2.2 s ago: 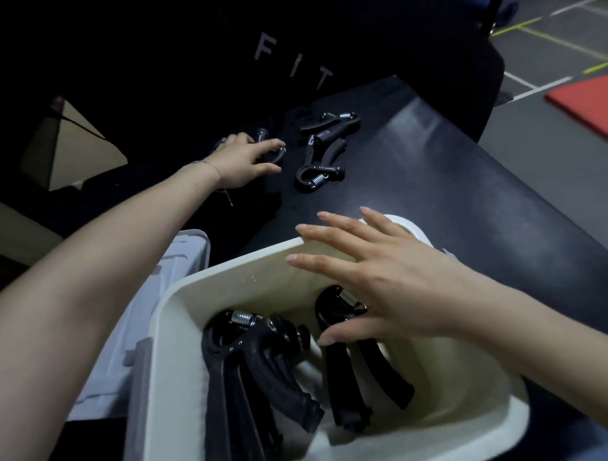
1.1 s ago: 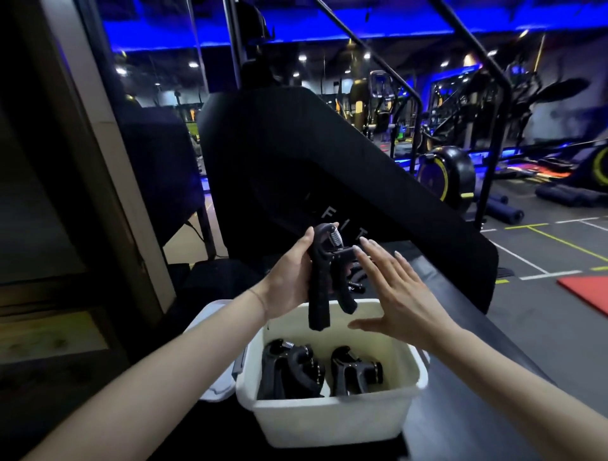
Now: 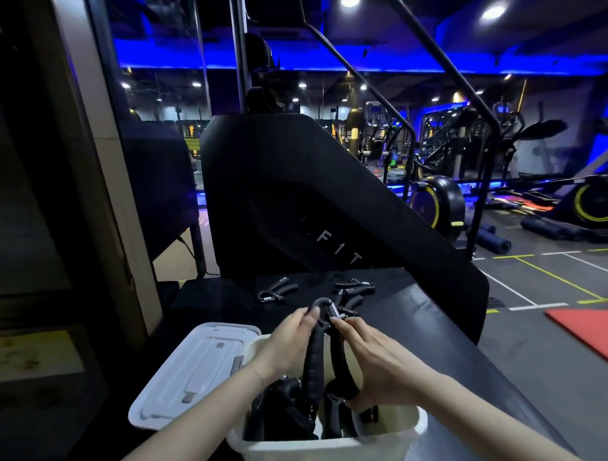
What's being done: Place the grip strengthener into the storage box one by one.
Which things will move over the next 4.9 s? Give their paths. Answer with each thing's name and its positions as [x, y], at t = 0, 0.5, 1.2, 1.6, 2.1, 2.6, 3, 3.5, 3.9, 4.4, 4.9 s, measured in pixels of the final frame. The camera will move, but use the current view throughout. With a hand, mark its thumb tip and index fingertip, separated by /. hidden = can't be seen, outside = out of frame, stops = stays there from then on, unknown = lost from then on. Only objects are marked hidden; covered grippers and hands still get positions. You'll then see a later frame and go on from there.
black grip strengthener: [325, 347] [344, 389] [341, 411] [340, 410] [337, 410] [340, 416] [347, 413] stops
black grip strengthener: [350, 303] [350, 303] [350, 303] [350, 303] [349, 309] [347, 305] [341, 286] [324, 275] [324, 308] [313, 351] [316, 359]
left hand: [318, 304]/[329, 315] [308, 372]/[314, 335] [308, 316]/[306, 299] [339, 323]/[341, 296] [350, 322]/[340, 300] [344, 312]/[334, 305] [339, 286]/[329, 294] [321, 240]/[313, 258] [331, 255]/[325, 280] [321, 293]/[318, 322] [332, 410]/[331, 320]
right hand: [347, 402]/[330, 309] [380, 403]/[355, 362] [378, 440]/[349, 379] [379, 447]/[344, 378] [374, 445]/[345, 387] [373, 449]/[344, 385] [352, 402]/[333, 353] [353, 343]/[340, 276] [345, 363]/[341, 273] [341, 411]/[325, 310] [321, 412]/[331, 337]

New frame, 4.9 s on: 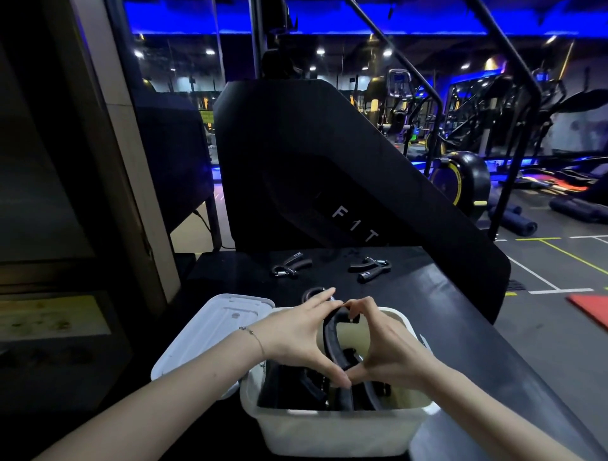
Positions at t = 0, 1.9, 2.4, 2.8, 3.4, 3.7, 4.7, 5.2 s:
black grip strengthener: [331, 333] hidden hidden [310, 379] [313, 379] [315, 377] [300, 370] [300, 370]
black grip strengthener: [371, 268] [371, 268] [371, 268] [365, 268] [356, 267] [359, 243] [317, 259] [334, 274]
right hand: [334, 384]/[346, 312] [356, 282]/[368, 268] [353, 278]/[365, 266] unknown

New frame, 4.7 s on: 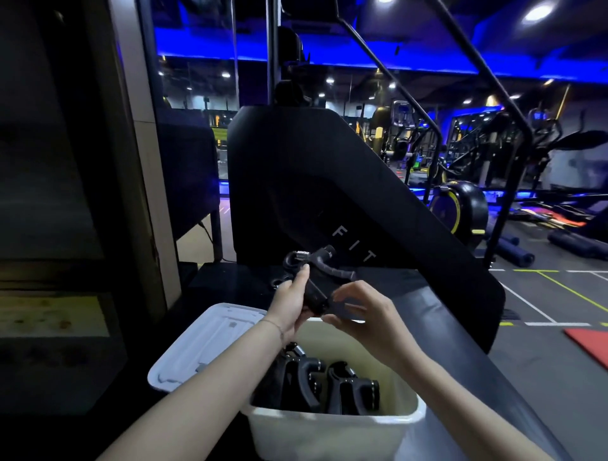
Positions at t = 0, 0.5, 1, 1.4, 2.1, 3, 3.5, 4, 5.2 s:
black grip strengthener: [315, 271] [331, 286] [340, 324] [351, 379] [350, 393] stops
black grip strengthener: [281, 281] [281, 281] [281, 281] [281, 281] [281, 281] [281, 281] [299, 287] [314, 258] [345, 285]
left hand: [310, 265]/[323, 286] [335, 280]/[322, 298] [344, 316]/[326, 328] [323, 327]/[324, 330] [293, 297]/[292, 295] [298, 286]/[285, 279] [302, 300]/[291, 287] [313, 273]/[303, 262] [328, 255]/[330, 269]
right hand: [322, 316]/[333, 300] [344, 343]/[347, 263] [349, 376]/[350, 292] [374, 417]/[358, 348] [334, 359]/[328, 336] [324, 344]/[320, 317] [323, 339]/[318, 315] [328, 346]/[320, 324] [362, 306]/[360, 298]

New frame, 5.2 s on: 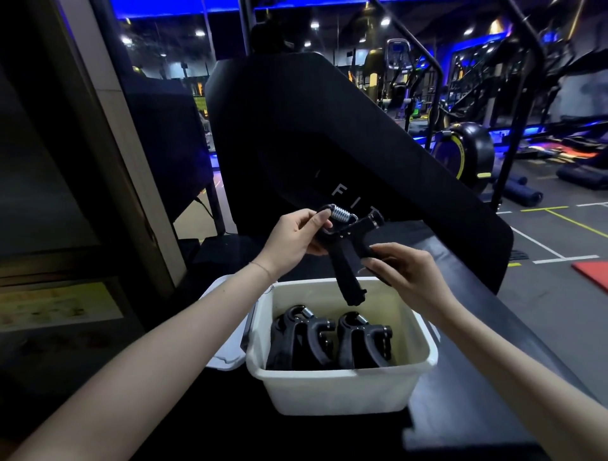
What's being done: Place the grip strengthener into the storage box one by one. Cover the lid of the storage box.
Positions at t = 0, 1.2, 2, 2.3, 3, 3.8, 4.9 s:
black grip strengthener: [304, 336] [304, 336] [313, 345] [307, 335] [306, 335] [311, 343] [295, 342]
black grip strengthener: [347, 242] [342, 291] [352, 334] [349, 336] [358, 331] [368, 332] [374, 336]
left hand: [324, 212]/[328, 228] [332, 246]/[333, 268] [315, 364]/[326, 342] [321, 357]/[315, 351] [312, 350]/[317, 352] [317, 367]/[335, 349] [209, 335]/[199, 313]
right hand: [365, 262]/[363, 254] [362, 341]/[347, 253] [374, 361]/[352, 311] [364, 343]/[336, 346] [356, 352]/[346, 362] [364, 349]/[342, 359] [237, 317]/[238, 289]

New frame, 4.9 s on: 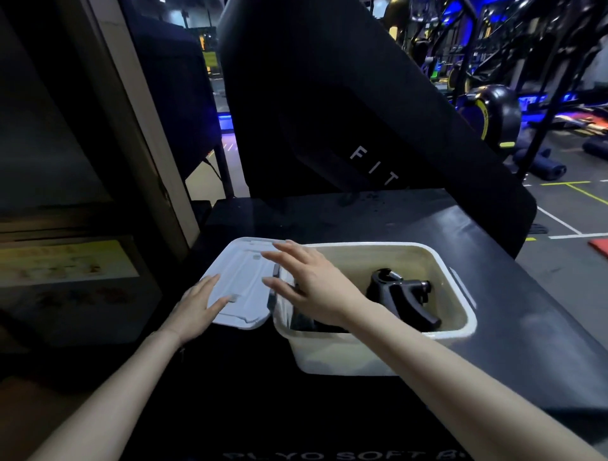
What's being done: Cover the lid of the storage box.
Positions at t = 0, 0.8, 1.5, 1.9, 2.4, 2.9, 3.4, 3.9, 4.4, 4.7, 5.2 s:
white storage box lid: [242, 281] [246, 283] [285, 213] [338, 207] [377, 253] [371, 271] [365, 287] stops
left hand: [229, 295]/[218, 273] [193, 292]/[192, 294] [234, 218]/[241, 206] [303, 262]/[289, 227] [299, 261]/[310, 245] [293, 264]/[304, 249] [286, 286]/[291, 264] [300, 265]/[303, 241] [303, 275]/[292, 276] [299, 275]/[299, 275] [297, 271]/[288, 274]
right hand: [265, 277]/[264, 248] [226, 277]/[231, 257] [341, 151]/[333, 191] [415, 194]/[408, 178] [473, 245]/[449, 249] [453, 284]/[435, 267] [449, 287]/[442, 288] [406, 258]/[407, 243] [422, 271]/[428, 284] [430, 273]/[436, 288] [433, 269]/[446, 265]

